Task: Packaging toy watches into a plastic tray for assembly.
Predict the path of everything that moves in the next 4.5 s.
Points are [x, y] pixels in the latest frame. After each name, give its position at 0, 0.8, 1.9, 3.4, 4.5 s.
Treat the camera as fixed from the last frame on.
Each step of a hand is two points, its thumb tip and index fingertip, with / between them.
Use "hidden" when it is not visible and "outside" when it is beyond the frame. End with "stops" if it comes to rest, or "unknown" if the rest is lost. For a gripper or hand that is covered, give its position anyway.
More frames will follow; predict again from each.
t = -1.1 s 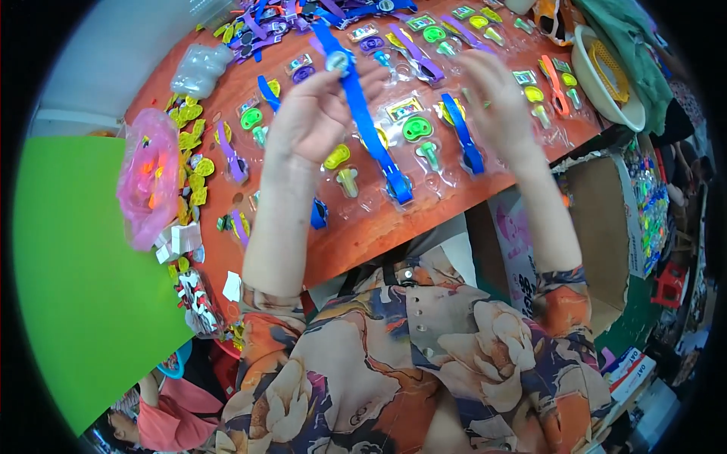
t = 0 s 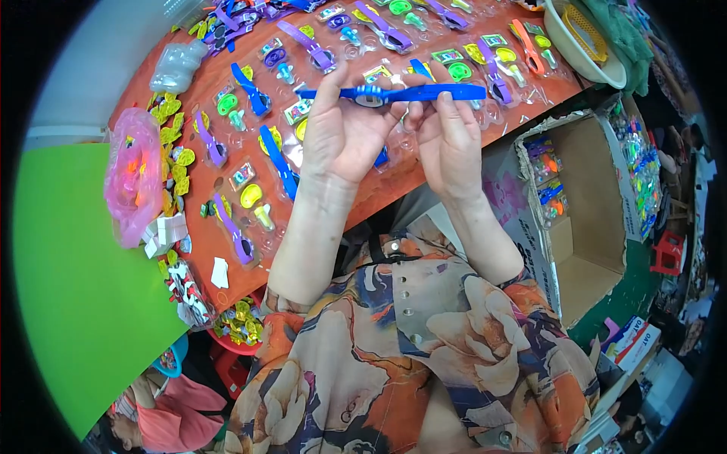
blue toy watch: [370, 96] [380, 125] [371, 125] outside outside
left hand: [350, 72]/[371, 73] [391, 130]/[401, 102] [364, 135]/[383, 114] [415, 102]/[420, 89] [317, 156]/[320, 145]
right hand: [450, 94]/[440, 64] [394, 129]/[391, 149] [379, 126]/[371, 137] [499, 2]/outside [494, 18]/[492, 16]

